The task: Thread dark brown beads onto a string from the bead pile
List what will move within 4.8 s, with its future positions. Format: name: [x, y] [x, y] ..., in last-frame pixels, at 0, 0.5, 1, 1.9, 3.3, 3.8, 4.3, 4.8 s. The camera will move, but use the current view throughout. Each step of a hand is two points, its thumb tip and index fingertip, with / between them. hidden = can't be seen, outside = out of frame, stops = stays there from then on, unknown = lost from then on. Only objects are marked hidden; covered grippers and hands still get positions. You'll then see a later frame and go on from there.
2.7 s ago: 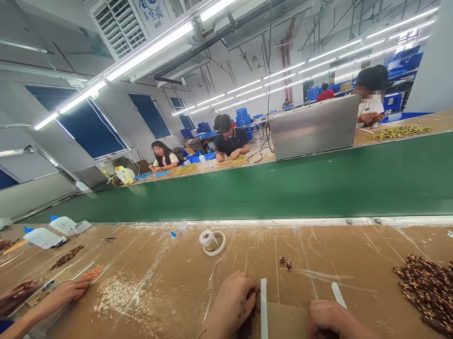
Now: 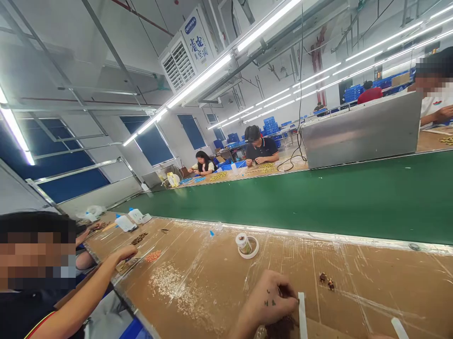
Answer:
dark brown bead: hidden [328, 326] outside outside hidden [326, 327] [327, 331] [330, 333]
small brown and gold bead piece: hidden hidden hidden hidden [324, 281] [327, 323] [326, 328] [329, 330]
left hand: [292, 304]/[299, 305] [329, 331]/[324, 328] outside outside unknown

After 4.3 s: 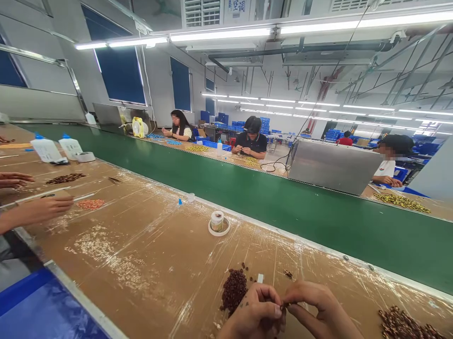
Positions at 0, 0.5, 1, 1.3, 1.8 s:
dark brown bead: [282, 308] [285, 310] [286, 313] [286, 315] [287, 319]
small brown and gold bead piece: [286, 305] [288, 307] [289, 310] [289, 312] [289, 315]
left hand: [283, 314]/[277, 309] [284, 313]/[280, 310] [290, 320]/[286, 318] [289, 328]/[286, 324] [285, 324]/[283, 319]
right hand: [286, 305]/[281, 313] [289, 307]/[284, 314] [294, 325]/[281, 325] [295, 332]/[282, 335] [296, 318]/[290, 319]

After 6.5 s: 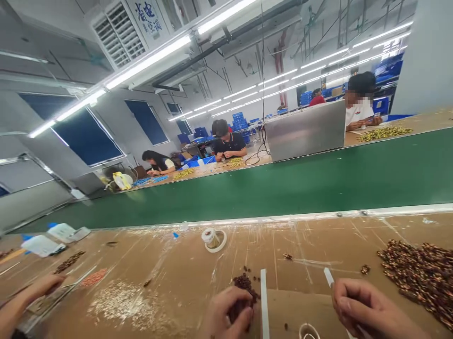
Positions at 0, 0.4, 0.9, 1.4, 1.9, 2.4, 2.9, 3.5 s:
dark brown bead: hidden hidden hidden hidden hidden [276, 311] [293, 321] [291, 324]
left hand: [249, 311]/[255, 310] [246, 281]/[252, 284] [254, 297]/[261, 305] [255, 299]/[257, 311] [250, 300]/[254, 310] [275, 309]/[272, 316] [288, 321]/[292, 330] [286, 323]/[290, 330]
right hand: [335, 296]/[347, 318] [314, 308]/[324, 326] [314, 314]/[323, 333] [309, 316]/[312, 328] [305, 319]/[310, 331] [311, 329]/outside [315, 310]/[315, 319] [318, 308]/[323, 324]

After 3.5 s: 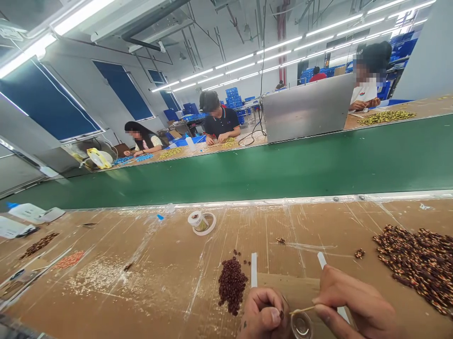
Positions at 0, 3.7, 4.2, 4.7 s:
dark brown bead: [282, 315] outside outside hidden
left hand: [277, 316]/[280, 319] outside outside [267, 328]/[272, 336]

